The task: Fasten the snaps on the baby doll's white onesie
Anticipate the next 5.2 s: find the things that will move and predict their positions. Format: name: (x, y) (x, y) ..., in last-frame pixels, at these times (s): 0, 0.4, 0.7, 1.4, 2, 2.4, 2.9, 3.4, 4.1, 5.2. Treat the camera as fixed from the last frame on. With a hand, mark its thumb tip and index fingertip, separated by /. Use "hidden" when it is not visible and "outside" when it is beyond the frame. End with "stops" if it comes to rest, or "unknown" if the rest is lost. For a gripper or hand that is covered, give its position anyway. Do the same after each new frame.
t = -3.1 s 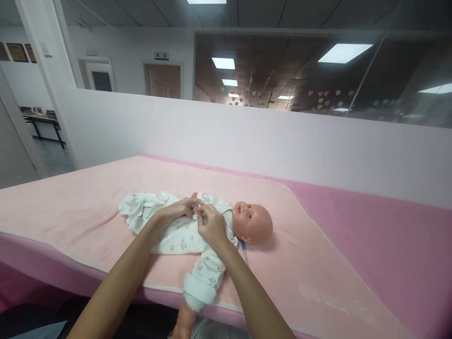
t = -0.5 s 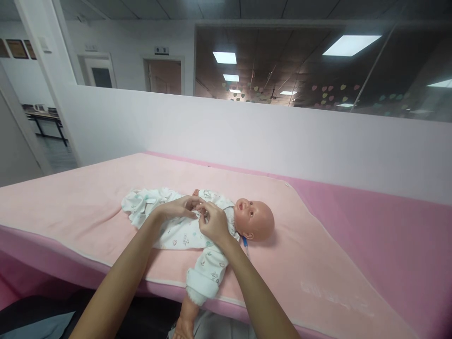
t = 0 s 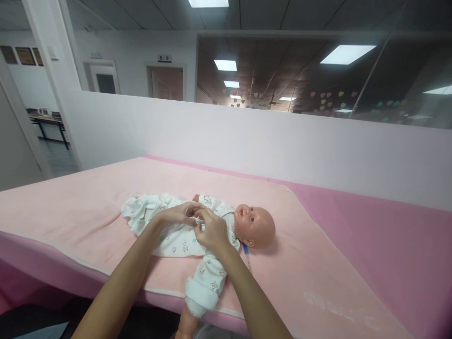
left hand: (198, 225)/(208, 215) (198, 224)/(208, 213) (197, 225)/(208, 211) (197, 219)/(209, 211) (197, 218)/(208, 210) (198, 218)/(208, 210) (198, 217)/(208, 212) (199, 217)/(208, 212) (196, 216)/(206, 213) (199, 211)/(207, 205)
right hand: (201, 224)/(195, 215) (202, 222)/(197, 210) (205, 220)/(199, 212) (205, 219)/(200, 212) (204, 217)/(200, 213) (201, 220)/(196, 211) (200, 221)/(196, 212) (199, 221)/(196, 213) (198, 218)/(196, 214) (202, 215)/(197, 213)

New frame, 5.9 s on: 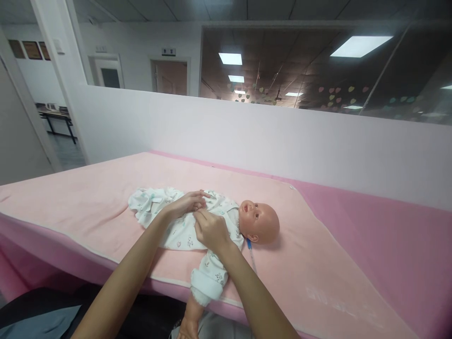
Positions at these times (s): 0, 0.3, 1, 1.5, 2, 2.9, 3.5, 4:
blue-tipped thermometer: (252, 256) (252, 256) (252, 256) (252, 256) (252, 256) (254, 265) (267, 218) (280, 188)
left hand: (206, 201)/(211, 197) (204, 193)/(207, 189) (184, 219)/(189, 214) (184, 217)/(189, 211) (186, 214)/(189, 208) (213, 192)/(214, 194) (227, 197)/(228, 199) (227, 199)/(229, 201)
right hand: (199, 219)/(195, 217) (191, 215)/(191, 213) (192, 214)/(191, 213) (192, 213)/(192, 212) (192, 212)/(193, 212) (266, 280)/(263, 288) (292, 198)/(308, 220) (287, 185)/(304, 207)

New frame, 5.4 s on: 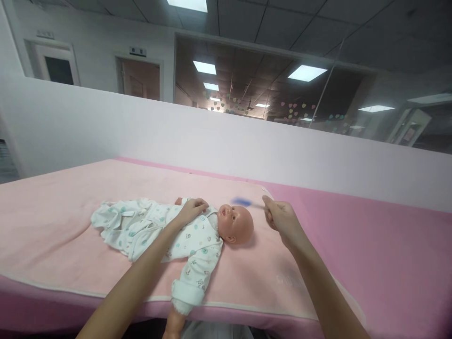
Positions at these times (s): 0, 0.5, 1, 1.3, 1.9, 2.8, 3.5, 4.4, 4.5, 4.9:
blue-tipped thermometer: (251, 204) (243, 261) stops
left hand: (207, 205)/(209, 207) (204, 218)/(204, 219) (203, 212)/(205, 216) (202, 212)/(204, 215) (203, 213)/(205, 214) (202, 215)/(204, 215) (202, 212)/(204, 212) (179, 221)/(181, 223) stops
right hand: (262, 198)/(277, 217) (249, 265)/(253, 280) (219, 222)/(218, 230) (202, 216)/(197, 206) (205, 217)/(200, 209) (205, 216)/(201, 212) (206, 216)/(199, 212) (204, 220)/(195, 215) (202, 219)/(194, 214) (187, 223)/(186, 222)

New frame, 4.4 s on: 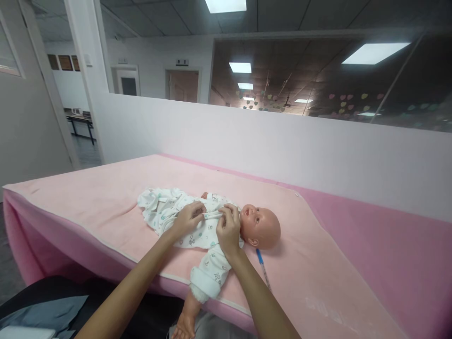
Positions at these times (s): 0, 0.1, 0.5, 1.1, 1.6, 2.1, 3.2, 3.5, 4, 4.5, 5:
left hand: (202, 214)/(204, 216) (202, 214)/(205, 216) (203, 214)/(204, 215) (204, 213)/(204, 216) (205, 217)/(205, 217) (206, 216)/(205, 216) (186, 214)/(188, 215) (187, 216)/(192, 214) (186, 214)/(190, 214) (189, 219)/(193, 214) (190, 220)/(192, 214)
right hand: (226, 217)/(217, 210) (224, 216)/(216, 209) (209, 217)/(208, 216) (208, 217)/(208, 216) (208, 216)/(209, 220) stops

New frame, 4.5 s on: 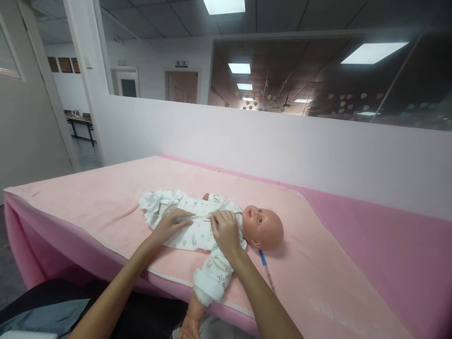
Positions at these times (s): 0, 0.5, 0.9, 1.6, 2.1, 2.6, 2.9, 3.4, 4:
left hand: (192, 221)/(195, 216) (192, 222)/(195, 215) (190, 218)/(194, 217) (190, 217)/(191, 218) (188, 216)/(190, 216) (189, 218)/(192, 217) (188, 218)/(192, 217) (188, 218)/(192, 217) (148, 228)/(151, 218)

